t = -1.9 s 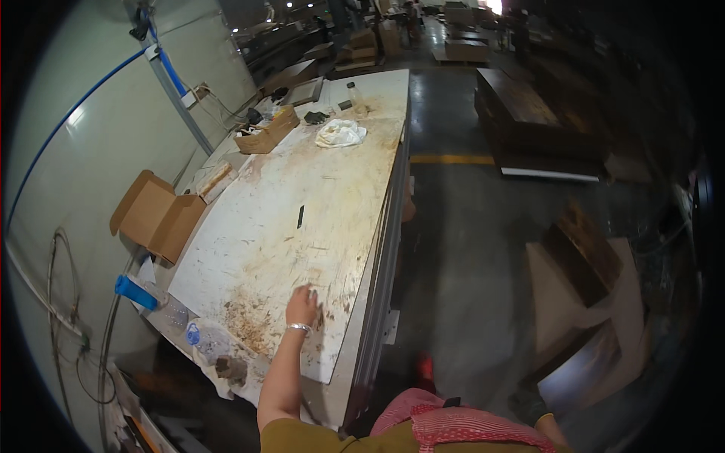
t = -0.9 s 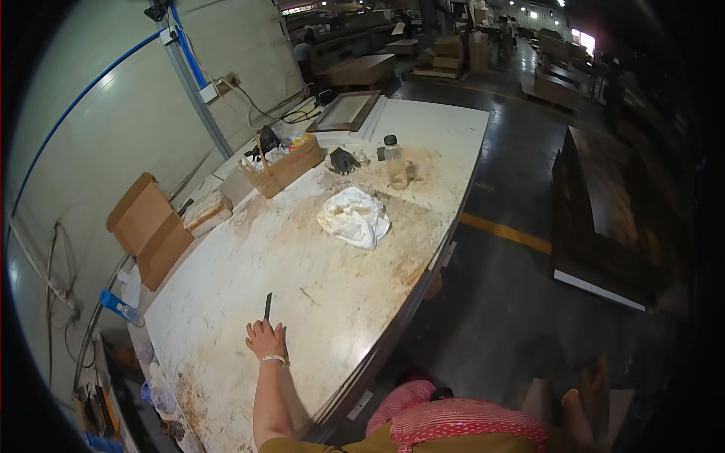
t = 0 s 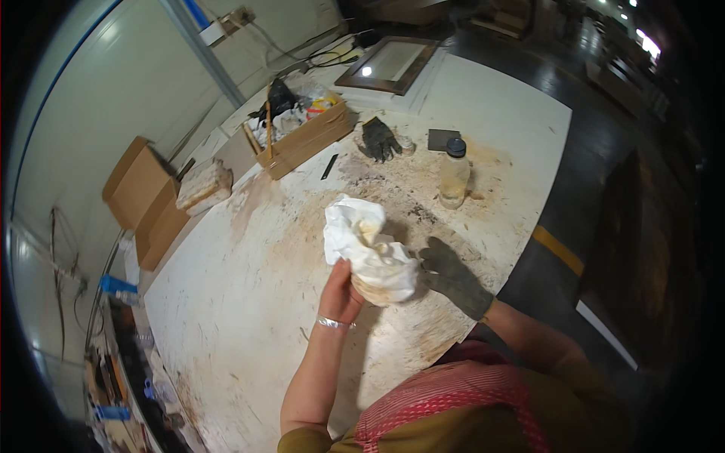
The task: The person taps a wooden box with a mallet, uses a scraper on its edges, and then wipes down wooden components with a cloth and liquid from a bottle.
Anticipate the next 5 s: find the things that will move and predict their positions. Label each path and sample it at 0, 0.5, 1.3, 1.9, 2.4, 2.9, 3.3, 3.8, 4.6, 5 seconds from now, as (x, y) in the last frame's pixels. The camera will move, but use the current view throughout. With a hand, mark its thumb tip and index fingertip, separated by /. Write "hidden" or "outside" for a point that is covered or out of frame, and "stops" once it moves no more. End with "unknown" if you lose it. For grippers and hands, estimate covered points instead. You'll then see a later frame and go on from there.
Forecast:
stained white cloth: (368, 249) (295, 344) (349, 338) (337, 326) (393, 292) (439, 309) (514, 249) (495, 210) (422, 286) (413, 311)
clear plastic bottle with dark cap: (454, 174) (454, 174) (454, 174) (454, 174) (454, 174) (454, 174) (443, 181) (474, 222) (365, 327) (366, 379)
left hand: (342, 259)/(353, 250) (282, 349)/(272, 333) (295, 344)/(282, 326) (243, 357)/(247, 350) (377, 318)/(363, 296) (415, 252)/(424, 251) (454, 204)/(418, 176) (458, 258)/(439, 224) (352, 323)/(357, 311) (356, 371)/(358, 356)
right hand: (430, 277)/(425, 259) (399, 261)/(389, 244) (367, 335)/(352, 327) (391, 255)/(378, 244) (406, 294)/(386, 265) (454, 309)/(439, 292) (537, 239)/(518, 241) (513, 216)/(495, 201) (444, 265)/(416, 268) (423, 335)/(402, 307)

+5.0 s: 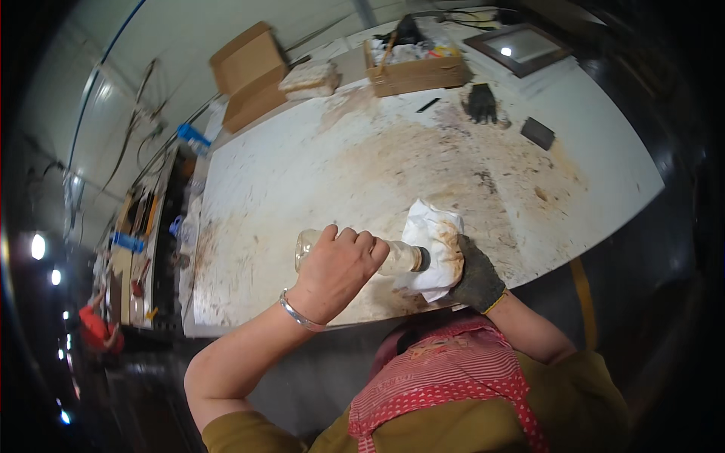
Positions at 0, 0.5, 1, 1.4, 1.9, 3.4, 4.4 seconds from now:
stained white cloth: (436, 249) (382, 348) outside outside outside (464, 452) (498, 445)
clear plastic bottle with dark cap: (360, 254) (358, 410) outside outside outside outside outside
left hand: (358, 259)/(368, 247) (370, 406)/(362, 402) outside outside outside outside outside
right hand: (431, 272)/(429, 238) (377, 321)/(369, 340) (349, 446)/(354, 452) outside outside (468, 448)/(465, 445) (501, 444)/(499, 442)

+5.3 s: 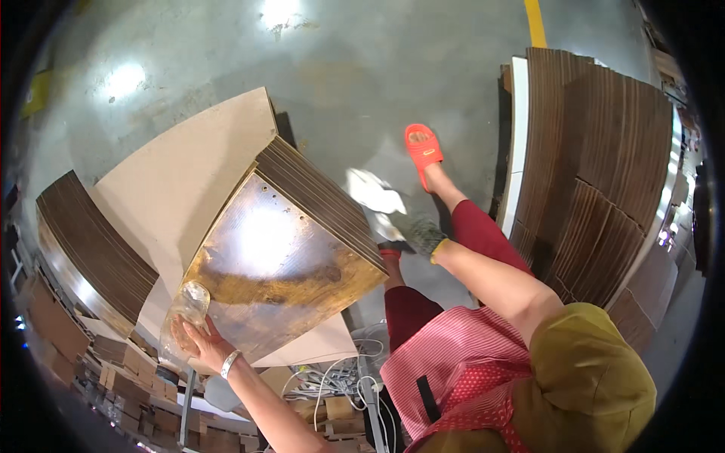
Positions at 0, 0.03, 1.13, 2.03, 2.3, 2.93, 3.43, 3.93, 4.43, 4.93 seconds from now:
stained white cloth: (376, 198) (360, 191) (402, 232) (298, 364) (201, 397) (250, 343) (241, 325) (241, 350) (126, 274) (175, 274)
clear plastic bottle with dark cap: (183, 326) (184, 324) (181, 330) (318, 374) (353, 360) (322, 320) (309, 321) (289, 323) (247, 368) (236, 355)
left hand: (184, 324)/(173, 321) (184, 323)/(173, 320) (183, 326)/(172, 318) (322, 371)/(309, 371) (359, 359)/(347, 360) (327, 318)/(315, 319) (315, 319)/(304, 320) (291, 320)/(286, 324) (252, 380)/(240, 367) (240, 362)/(218, 350)
right hand: (395, 214)/(390, 201) (377, 199)/(371, 181) (420, 237)/(407, 216) (303, 380)/(294, 350) (215, 396)/(207, 395) (251, 347)/(246, 341) (241, 325)/(240, 323) (222, 358)/(234, 354) (121, 278)/(118, 269) (175, 278)/(177, 262)

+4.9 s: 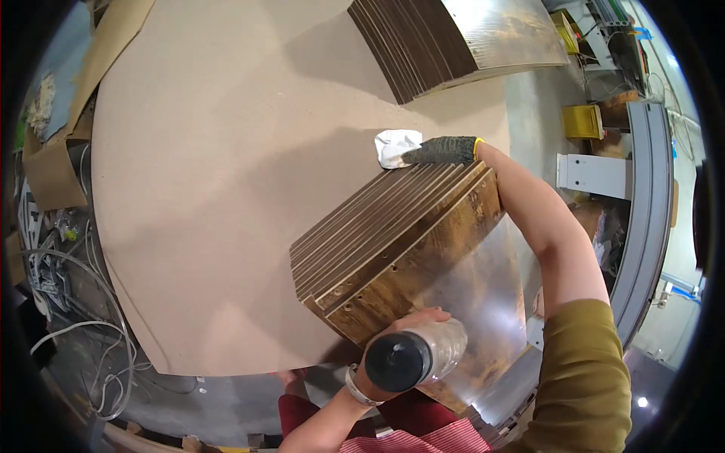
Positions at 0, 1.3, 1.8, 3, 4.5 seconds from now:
stained white cloth: (398, 148) (544, 334) (543, 396) (644, 346) (615, 126)
clear plastic bottle with dark cap: (421, 351) (423, 356) outside (637, 351) (607, 68)
left hand: (443, 374)/(440, 321) (439, 374)/(421, 340) outside (634, 358)/(640, 350) (614, 82)/(599, 61)
right hand: (411, 160)/(410, 164) (561, 336)/(554, 335) (559, 394)/(545, 393) (647, 347)/(645, 335) (617, 124)/(608, 121)

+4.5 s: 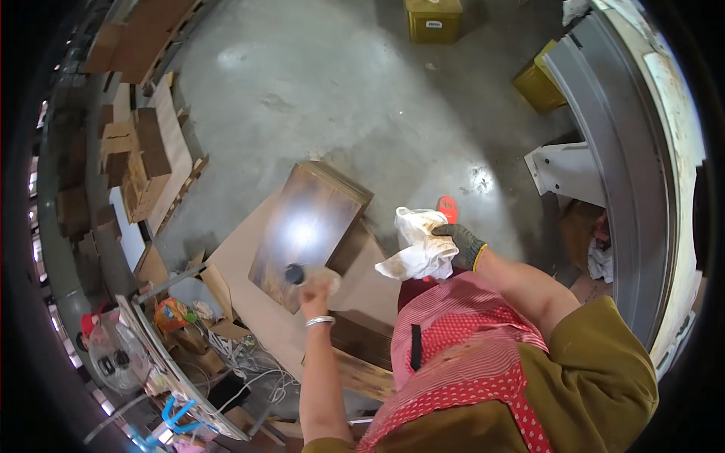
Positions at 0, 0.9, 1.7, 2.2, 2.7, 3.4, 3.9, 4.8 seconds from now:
stained white cloth: (419, 245) (355, 216) (372, 164) (322, 158) (305, 164) (276, 178) (269, 266) (302, 303)
clear plastic bottle with dark cap: (314, 279) (273, 249) (287, 244) (283, 265) (289, 261) (305, 250) (406, 324) (442, 312)
left hand: (326, 281)/(310, 275) (277, 244)/(265, 250) (291, 242)/(281, 244) (282, 258)/(278, 268) (291, 254)/(284, 260) (309, 252)/(296, 253) (400, 318)/(404, 323) (433, 308)/(444, 310)
right hand: (433, 229)/(422, 230) (361, 233)/(359, 228) (373, 157)/(373, 156) (319, 161)/(327, 166) (316, 141)/(322, 143) (266, 172)/(271, 172) (275, 267)/(275, 261) (311, 298)/(309, 294)

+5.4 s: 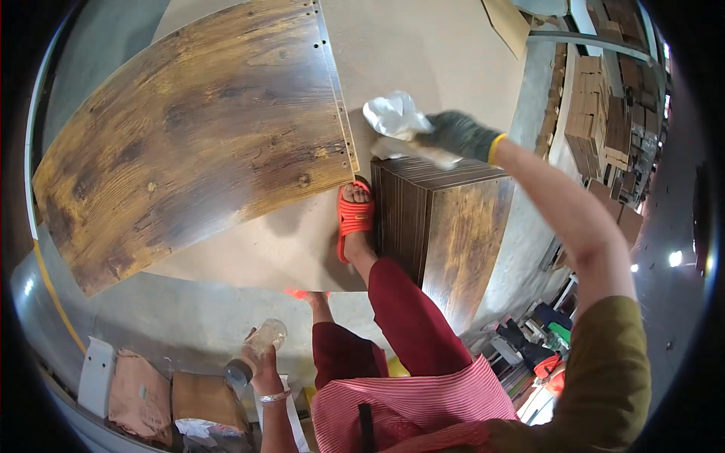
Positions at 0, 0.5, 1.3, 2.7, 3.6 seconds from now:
stained white cloth: (401, 125) (478, 128) (462, 137) (475, 163) (468, 156)
clear plastic bottle with dark cap: (256, 352) (270, 323) (279, 285) (274, 279) (271, 284)
left hand: (271, 349)/(251, 337) (286, 321)/(263, 304) (297, 287)/(277, 267) stops
right hand: (420, 144)/(416, 141) (517, 136)/(520, 138) (492, 148)/(491, 152) (500, 170)/(494, 172) (502, 152)/(495, 146)

